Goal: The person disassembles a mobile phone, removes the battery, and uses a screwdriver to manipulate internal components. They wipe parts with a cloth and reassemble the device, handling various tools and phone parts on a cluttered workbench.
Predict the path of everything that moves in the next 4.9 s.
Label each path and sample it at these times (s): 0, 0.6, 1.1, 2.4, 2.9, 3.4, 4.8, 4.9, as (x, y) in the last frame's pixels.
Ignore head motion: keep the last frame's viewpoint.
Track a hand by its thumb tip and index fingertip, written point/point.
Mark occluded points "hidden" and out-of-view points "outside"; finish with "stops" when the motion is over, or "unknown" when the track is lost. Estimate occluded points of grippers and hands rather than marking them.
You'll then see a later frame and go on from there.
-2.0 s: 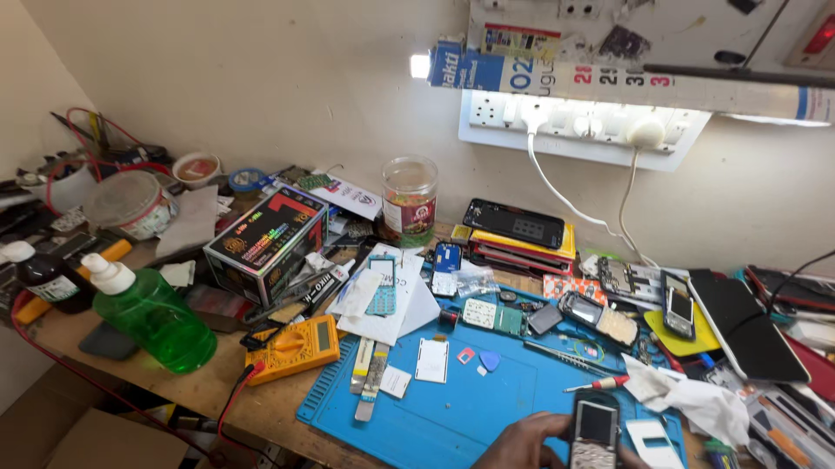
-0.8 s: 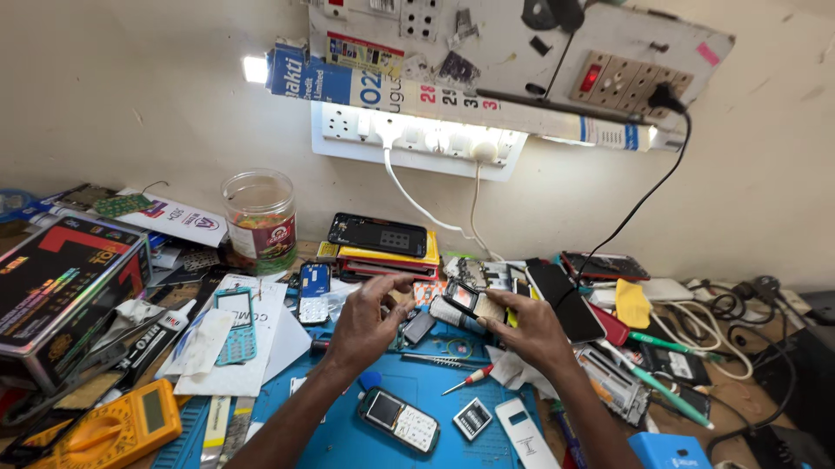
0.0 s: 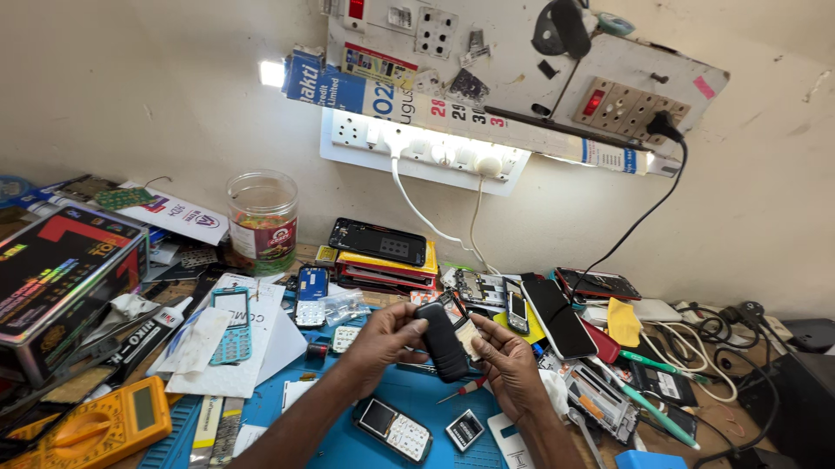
black keypad phone body: (393, 429) (393, 429) (393, 429) (445, 346) (440, 377) (443, 354) (450, 355) (450, 359)
phone front cover with keypad: (467, 335) (452, 327) (423, 373) (439, 347) (437, 381) (443, 352) (458, 354) (459, 358)
black phone back cover: (442, 341) (393, 334) stops
left hand: (424, 322)/(429, 321) (417, 318)/(424, 311) (390, 280)/(386, 267) (433, 340)/(440, 330) (442, 352)/(447, 344) (433, 344)/(438, 345) (443, 362)/(449, 347) (443, 362)/(450, 349)
right hand: (476, 341)/(473, 319) (469, 354)/(470, 347) (437, 401)/(444, 366) (449, 368)/(469, 326) (461, 359)/(456, 344) (452, 414)/(452, 371) (463, 375)/(470, 349) (463, 373)/(469, 350)

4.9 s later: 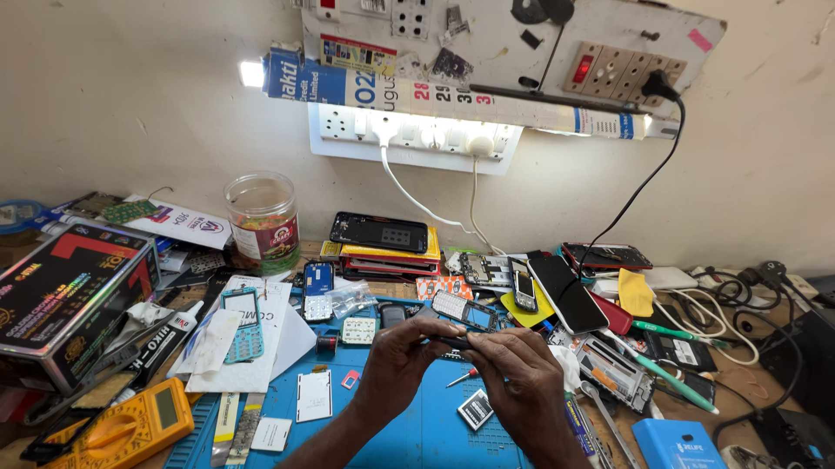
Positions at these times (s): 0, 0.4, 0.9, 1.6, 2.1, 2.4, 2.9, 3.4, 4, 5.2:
black keypad phone body: (455, 343) (455, 336) (465, 332) (459, 344) (455, 332) (469, 343) (469, 346) (466, 330) (461, 340) (414, 430)
phone front cover with keypad: (455, 340) (455, 334) (465, 330) (459, 342) (455, 330) (469, 341) (470, 343) (467, 327) hidden hidden
left hand: (448, 345)/(454, 333) (436, 339)/(441, 325) (425, 323)/(432, 314) (450, 351)/(454, 336) (447, 350)/(448, 316) (449, 341)/(452, 328) (451, 347)/(456, 337) (436, 331)/(446, 312) (432, 327)/(443, 309) (390, 453)/(398, 406)
right hand: (468, 355)/(472, 332) (480, 355)/(484, 333) (488, 358)/(500, 329) (472, 360)/(474, 334) (470, 348)/(468, 321) (473, 356)/(477, 325) (470, 361)/(477, 333) (492, 354)/(499, 327) (495, 354)/(490, 338) outside/(418, 441)

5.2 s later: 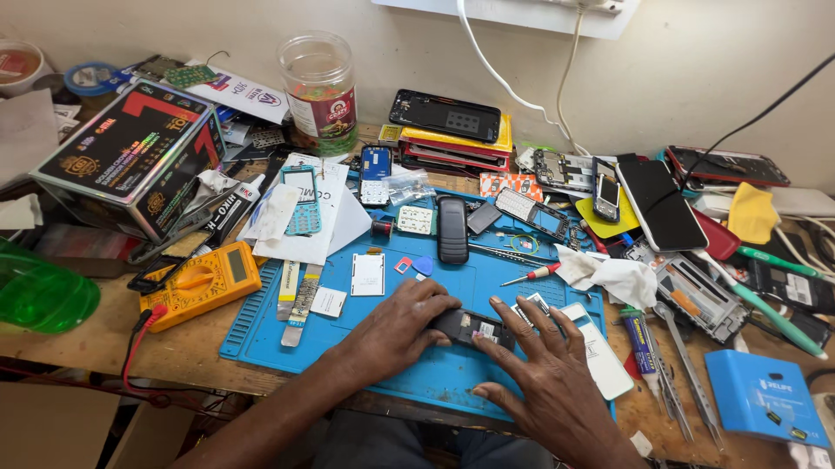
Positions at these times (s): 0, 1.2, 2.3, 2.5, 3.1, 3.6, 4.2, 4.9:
small red screwdriver: (536, 274) (536, 274) (536, 274) (536, 274) (514, 255) (456, 295) (393, 283) (478, 306)
left hand: (445, 344)/(456, 303) (370, 347)/(364, 312) (293, 313)/(285, 292) (319, 330)/(314, 304) (356, 318)/(360, 290) (342, 315)/(345, 291) (275, 306)/(271, 284) (412, 342)/(426, 301)
right hand: (472, 391)/(475, 337) (647, 360)/(658, 337) (678, 366)/(677, 347) (639, 325)/(631, 307) (522, 279)/(511, 266) (456, 299)/(459, 283) (397, 294)/(411, 251) (480, 309)/(511, 269)

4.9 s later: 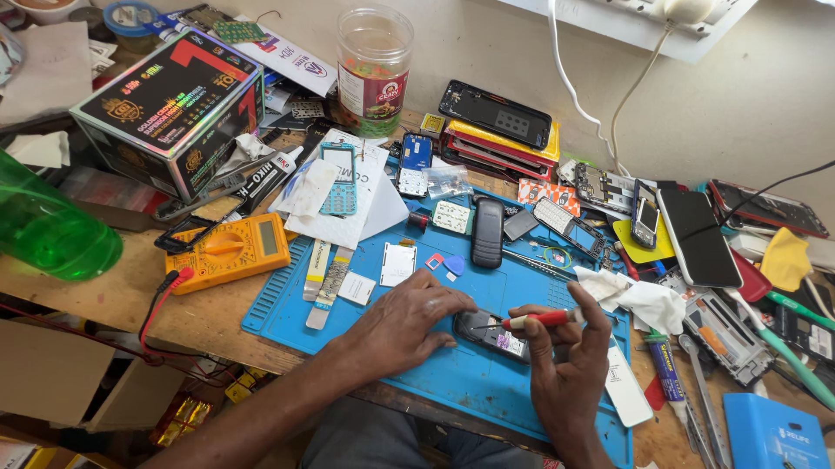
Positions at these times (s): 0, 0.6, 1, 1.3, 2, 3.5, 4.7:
small red screwdriver: (538, 319) (524, 324) (521, 328) (518, 328) (515, 339) (515, 346) (518, 346)
left hand: (451, 345)/(473, 304) (455, 347)/(469, 314) (456, 345)/(469, 314) (459, 336)/(466, 316) (458, 327)/(467, 316) (452, 329)/(466, 314) (454, 338)/(468, 314)
right hand: (530, 322)/(569, 285) (513, 331)/(549, 293) (507, 335)/(543, 297) (508, 337)/(544, 299) (503, 345)/(540, 308) (505, 353)/(530, 327) (507, 353)/(532, 324)

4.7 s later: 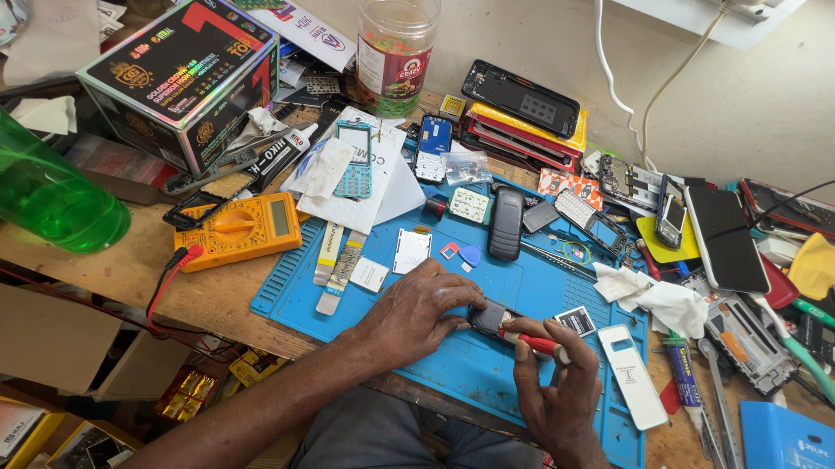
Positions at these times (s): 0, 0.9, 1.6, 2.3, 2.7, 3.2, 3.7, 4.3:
small red screwdriver: (532, 343) (507, 311) (505, 307) (500, 310) (498, 314) (514, 311) (489, 299) (486, 289)
left hand: (465, 330)/(481, 307) (461, 330)/(484, 306) (465, 332)/(488, 310) (467, 334)/(488, 305) (467, 333)/(487, 307) (450, 327)/(485, 308) (389, 251)/(418, 223) (382, 257)/(403, 230)
right hand: (520, 348)/(549, 321) (490, 321)/(504, 272) (495, 315)/(504, 273) (489, 321)/(500, 277) (488, 320)/(499, 278) (498, 323)/(516, 278) (482, 304)/(517, 262) (471, 298)/(505, 256)

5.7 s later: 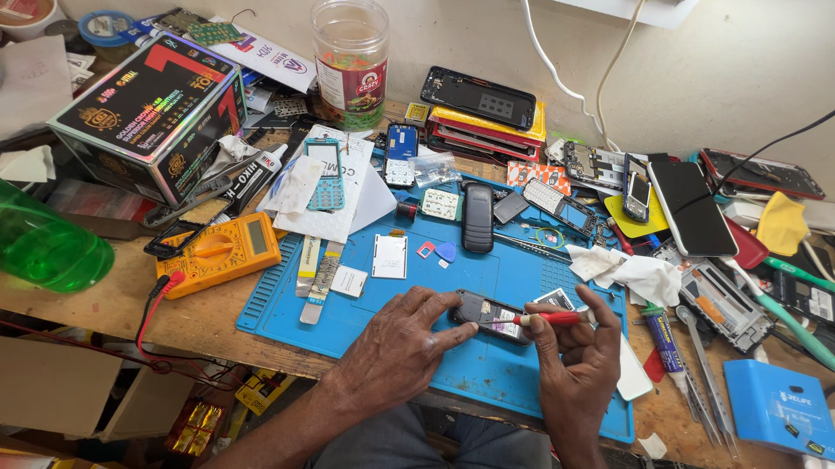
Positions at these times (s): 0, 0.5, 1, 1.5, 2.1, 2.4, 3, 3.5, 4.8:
small red screwdriver: (548, 318) (534, 337) (515, 334) (549, 320) (545, 322) (541, 326) (502, 316) (495, 307) (509, 306)
left hand: (440, 346)/(470, 326) (437, 336)/(462, 311) (435, 331)/(459, 306) (437, 335)/(461, 313) (437, 338)/(464, 315) (438, 340)/(465, 317) (439, 340)/(467, 316) (435, 339)/(467, 316) (454, 331)/(459, 291)
right hand: (538, 321)/(577, 290) (520, 341)/(559, 308) (504, 341)/(538, 305) (538, 321)/(581, 290) (533, 325)/(573, 292) (526, 330)/(564, 299) (492, 333)/(506, 285) (486, 325)/(487, 283) (497, 317)/(503, 283)

